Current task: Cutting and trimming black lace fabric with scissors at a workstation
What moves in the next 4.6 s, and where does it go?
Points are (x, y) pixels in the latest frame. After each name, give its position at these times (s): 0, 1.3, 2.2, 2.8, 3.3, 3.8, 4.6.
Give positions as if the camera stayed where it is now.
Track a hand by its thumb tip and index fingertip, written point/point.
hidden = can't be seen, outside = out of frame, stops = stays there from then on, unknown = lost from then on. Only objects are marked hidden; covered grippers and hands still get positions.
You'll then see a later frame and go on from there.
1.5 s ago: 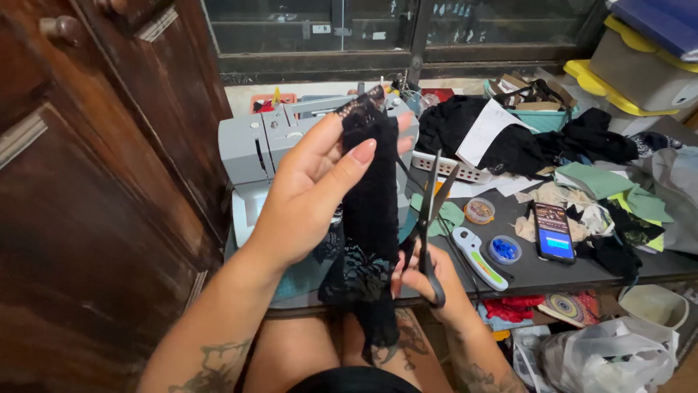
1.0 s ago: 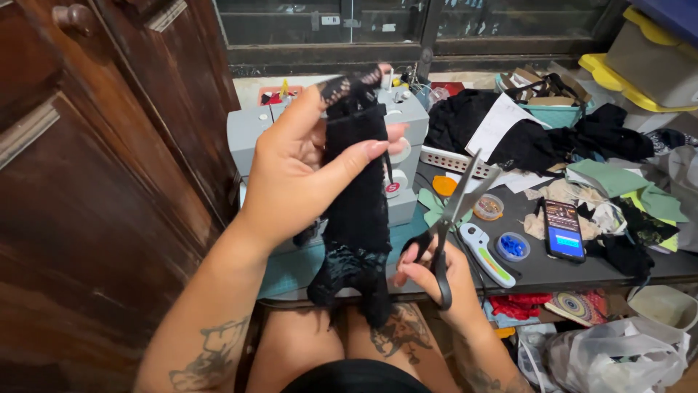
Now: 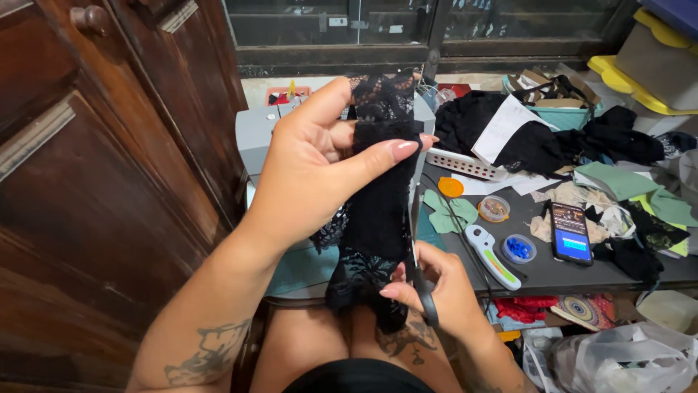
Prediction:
black lace fabric: (380, 205) (368, 203) (373, 183) (392, 207) (393, 209) (387, 206) (384, 207)
black-handled scissors: (414, 235) (515, 125) (498, 203) (420, 229) (423, 208) (422, 207) (419, 203)
left hand: (410, 150)/(406, 103) (376, 118)/(358, 158) (389, 127)/(386, 72) (420, 145)/(422, 87) (420, 136)/(420, 89) (413, 127)/(414, 97) (414, 131)/(416, 102)
right hand: (380, 289)/(406, 281) (394, 158)/(438, 154) (419, 242)/(431, 228) (383, 293)/(400, 270) (388, 271)/(394, 252) (383, 265)/(406, 264) (377, 254)/(410, 265)

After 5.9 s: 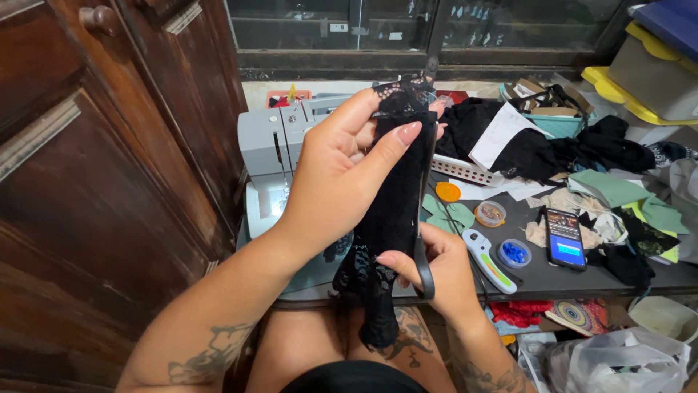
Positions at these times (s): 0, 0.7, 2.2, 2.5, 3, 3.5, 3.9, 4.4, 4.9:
black lace fabric: (390, 210) (393, 212) (392, 217) (395, 206) (398, 190) (404, 188) (389, 177) (405, 176) (408, 192)
black-handled scissors: (422, 205) (422, 208) (421, 206) (423, 205) (425, 200) (428, 196) (448, 182) (510, 190) (530, 211)
left hand: (414, 128)/(426, 112) (417, 137)/(429, 120) (416, 148)/(427, 124) (415, 144)/(404, 153) (416, 140)/(425, 124) (423, 143)/(428, 134) (405, 124)/(413, 106) (415, 134)/(428, 93) (428, 134)/(434, 97)
right hand: (379, 257)/(396, 253) (379, 253)/(398, 257) (380, 248)/(412, 264) (382, 248)/(400, 254) (386, 240)/(411, 249) (391, 231)/(417, 248) (417, 206)/(412, 218) (422, 210)/(441, 202) (422, 210)/(448, 208)

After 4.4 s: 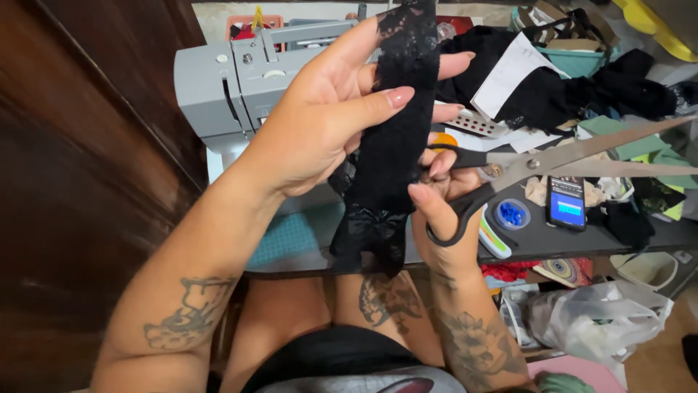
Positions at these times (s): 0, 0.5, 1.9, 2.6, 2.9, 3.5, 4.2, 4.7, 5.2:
black lace fabric: (393, 147) (397, 171) (366, 260) (367, 229) (375, 232) (387, 223) (384, 203) (399, 204) (396, 216)
black-handled scissors: (529, 165) (556, 197) (515, 208) (532, 158) (546, 138) (497, 127) (537, 123) (539, 118) (534, 117)
left hand: (409, 93)/(429, 24) (427, 94)/(439, 31) (383, 209)/(410, 206) (394, 247)/(388, 199) (410, 265)/(414, 242) (404, 294)/(410, 262) (399, 223)/(400, 196) (420, 241)/(433, 178) (421, 256)/(436, 161)
right hand: (414, 187)/(438, 175) (414, 191)/(447, 187) (391, 243)/(416, 225) (414, 240)/(403, 169) (429, 219)/(412, 147) (446, 145)/(412, 81) (460, 184)/(427, 86) (481, 168)/(439, 78) (488, 164)/(438, 75)

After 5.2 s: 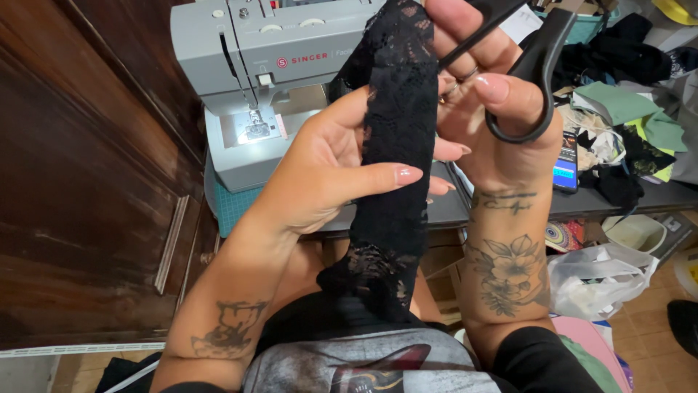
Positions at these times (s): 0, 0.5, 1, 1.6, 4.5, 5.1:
black lace fabric: (397, 147) (392, 150) (379, 184) (401, 190) hidden hidden
black-handled scissors: (529, 44) (517, 41) (466, 112) (430, 197) (427, 191) (431, 197)
left hand: (420, 175)/(435, 90) (411, 190)/(419, 130) (407, 159)/(418, 83) (416, 133)/(444, 105) unknown
right hand: (485, 91)/(437, 10) (473, 70)/(433, 0) (449, 170)/(422, 166) (419, 283)/(417, 249) (389, 259)/(421, 255) (391, 262)/(415, 253)

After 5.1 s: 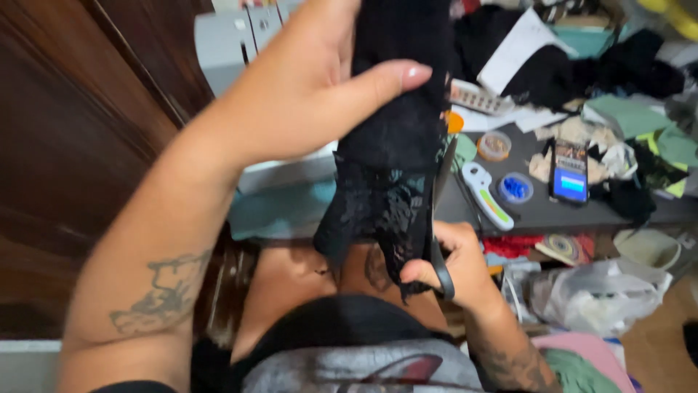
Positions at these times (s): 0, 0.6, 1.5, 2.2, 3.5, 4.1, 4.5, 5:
black lace fabric: hidden (399, 126) (398, 124) (404, 133) (409, 143) (411, 141) (414, 146) (410, 149)
black-handled scissors: (438, 207) (423, 200) (423, 195) (428, 196) (432, 196) (434, 192) (437, 193) (440, 188)
right hand: (398, 270)/(421, 263) (392, 260)/(416, 255) (386, 251)/(422, 257) (389, 256)/(420, 257) (389, 251)/(420, 252) (389, 241)/(419, 250) (390, 247)/(423, 251) (391, 238)/(428, 250)

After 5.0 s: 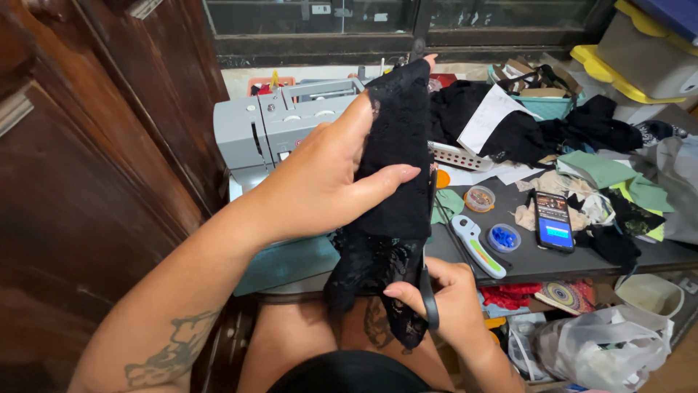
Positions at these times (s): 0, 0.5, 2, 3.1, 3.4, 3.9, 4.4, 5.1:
black lace fabric: (393, 205) (395, 211) (399, 217) (401, 223) (400, 223) (397, 221) (380, 210) (362, 278)
black-handled scissors: (428, 238) (430, 235) (434, 234) (437, 231) (437, 233) (432, 234) (476, 216) (434, 164)
left hand: (409, 172)/(415, 91) (411, 174)/(418, 97) (415, 182)/(426, 106) (416, 195)/(420, 140) (415, 195)/(421, 137) (411, 195)/(411, 152) (396, 190)/(407, 110) (385, 272)/(400, 268)
right hand: (386, 286)/(422, 297) (386, 284)/(422, 297) (388, 280)/(428, 295) (389, 279)/(429, 295) (388, 282)/(427, 295) (389, 277)/(420, 293) (430, 260)/(434, 272) (415, 236)/(407, 223)

